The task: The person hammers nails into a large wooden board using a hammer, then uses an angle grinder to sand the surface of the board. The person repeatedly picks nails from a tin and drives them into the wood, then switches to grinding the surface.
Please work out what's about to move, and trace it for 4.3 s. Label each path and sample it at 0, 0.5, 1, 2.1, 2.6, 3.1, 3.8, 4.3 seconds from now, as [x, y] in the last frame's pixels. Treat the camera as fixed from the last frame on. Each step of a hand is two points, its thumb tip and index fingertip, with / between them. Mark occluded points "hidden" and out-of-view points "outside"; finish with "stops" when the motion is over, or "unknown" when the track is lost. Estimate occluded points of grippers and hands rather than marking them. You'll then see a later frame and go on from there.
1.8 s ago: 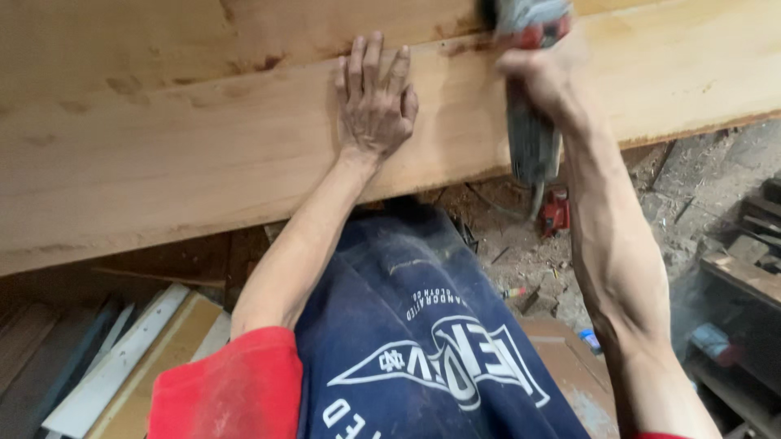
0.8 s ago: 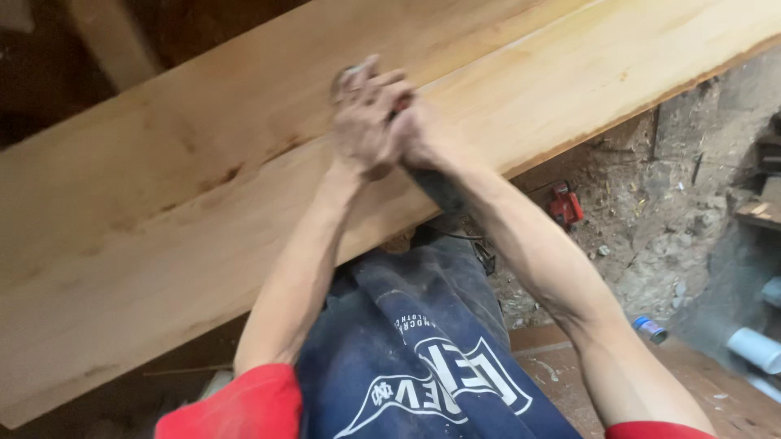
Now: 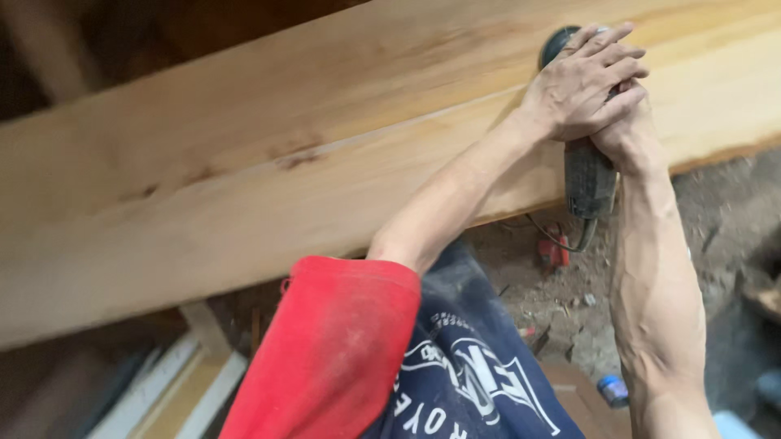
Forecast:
grey and red angle grinder: [588, 119] [286, 155] [353, 83] [347, 158] [215, 194] [187, 214] [440, 166] [280, 196]
left hand: [637, 95]/[639, 71] [264, 129]/[257, 96] [321, 150]/[284, 121] [241, 207]/[198, 189] [194, 228]/[159, 219] [181, 234]/[139, 229] [314, 192]/[286, 159] [242, 218]/[210, 200]
right hand: [576, 95]/[592, 60] [269, 151]/[258, 119] [322, 78]/[333, 48] [324, 169]/[328, 134] [195, 209]/[203, 162] [167, 225]/[172, 183] [413, 165]/[432, 134] [260, 211]/[283, 166]

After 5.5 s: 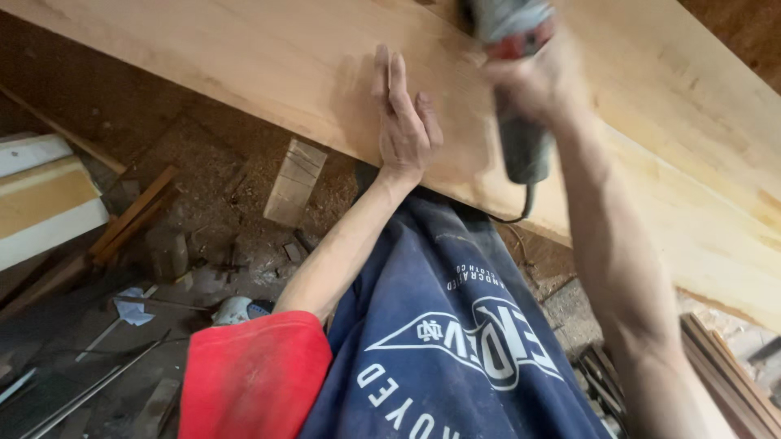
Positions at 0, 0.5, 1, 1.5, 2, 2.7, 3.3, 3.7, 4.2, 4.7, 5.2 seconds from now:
grey and red angle grinder: [517, 73] [455, 59] [447, 8] [502, 117] [642, 228] [426, 104] [572, 215] [625, 260] [470, 157] [399, 182] [552, 287]
left hand: [425, 96]/[399, 59] [412, 96]/[383, 64] [413, 98]/[387, 63] [440, 96]/[418, 52] [566, 165]/[586, 111] [422, 123]/[410, 68] [607, 244]/[624, 219] [663, 268]/[670, 265] [485, 145]/[489, 140] [433, 159]/[440, 147] [595, 292]/[596, 287]
right hand: [482, 72]/[505, 42] [436, 46]/outside [406, 5]/outside [478, 119]/[516, 88] [636, 209]/[645, 201] [398, 104]/[394, 84] [557, 218]/[577, 197] [627, 249]/[642, 243] [448, 182]/[474, 140] [387, 198]/[416, 167] [533, 288]/[570, 277]

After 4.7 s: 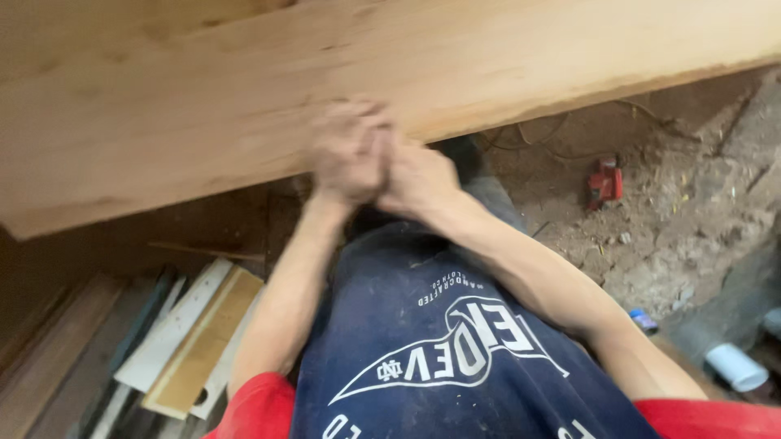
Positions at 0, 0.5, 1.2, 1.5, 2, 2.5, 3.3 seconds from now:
grey and red angle grinder: [381, 168] [636, 155] [443, 181] [374, 204] [606, 148] outside [520, 179]
left hand: [385, 133]/[387, 117] [699, 129]/[698, 122] [453, 150]/[462, 140] [374, 172]/[379, 160] [665, 119]/[663, 114] outside [549, 145]/[554, 137]
right hand: [387, 186]/[395, 142] [615, 169]/[663, 128] [439, 205]/[456, 157] [377, 217]/[378, 167] [586, 166]/[629, 123] [745, 126]/outside [497, 183]/[524, 144]

